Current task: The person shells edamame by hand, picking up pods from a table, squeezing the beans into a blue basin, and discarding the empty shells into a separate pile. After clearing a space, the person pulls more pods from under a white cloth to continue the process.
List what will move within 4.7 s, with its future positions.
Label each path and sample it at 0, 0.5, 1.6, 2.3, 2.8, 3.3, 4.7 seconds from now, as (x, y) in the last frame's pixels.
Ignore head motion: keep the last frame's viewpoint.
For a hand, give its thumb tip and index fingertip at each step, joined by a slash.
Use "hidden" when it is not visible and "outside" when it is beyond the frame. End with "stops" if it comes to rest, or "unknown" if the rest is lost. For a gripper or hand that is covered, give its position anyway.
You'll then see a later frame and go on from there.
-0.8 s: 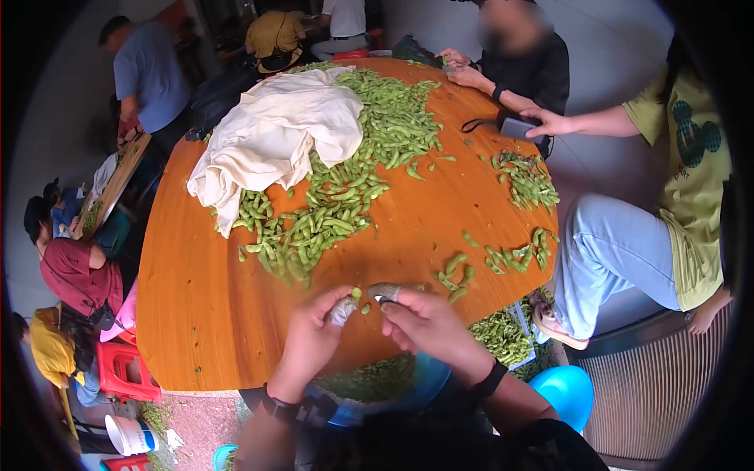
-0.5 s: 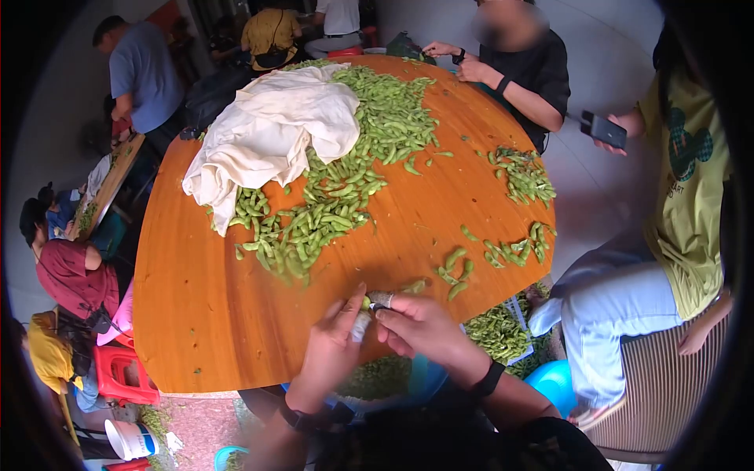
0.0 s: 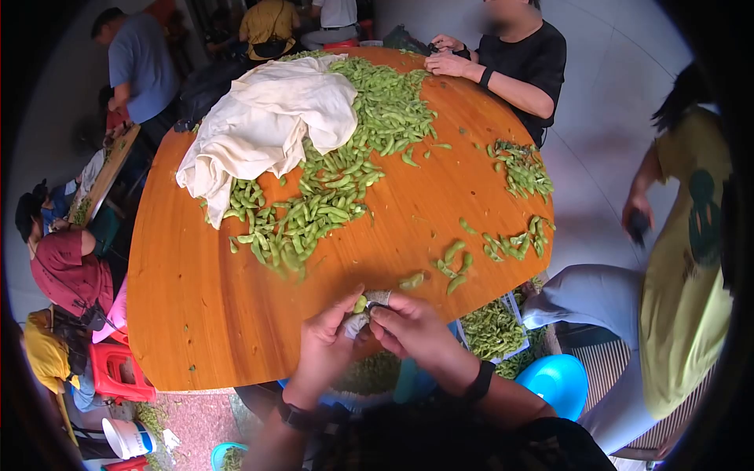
green edamame pod: (360, 304) (362, 302) (344, 308) hidden hidden hidden hidden
left hand: (358, 322)/(363, 289) (356, 314)/(358, 287) (339, 309)/(350, 306) (277, 280)/(344, 279) (365, 306)/(365, 292) (298, 287)/(298, 273) (366, 326)/(367, 304)
right hand: (375, 309)/(371, 320) (373, 313)/(363, 317) (362, 315)/(349, 317) (425, 295)/(419, 290) (439, 285)/(438, 269) (451, 282)/(447, 265) (386, 325)/(382, 336)

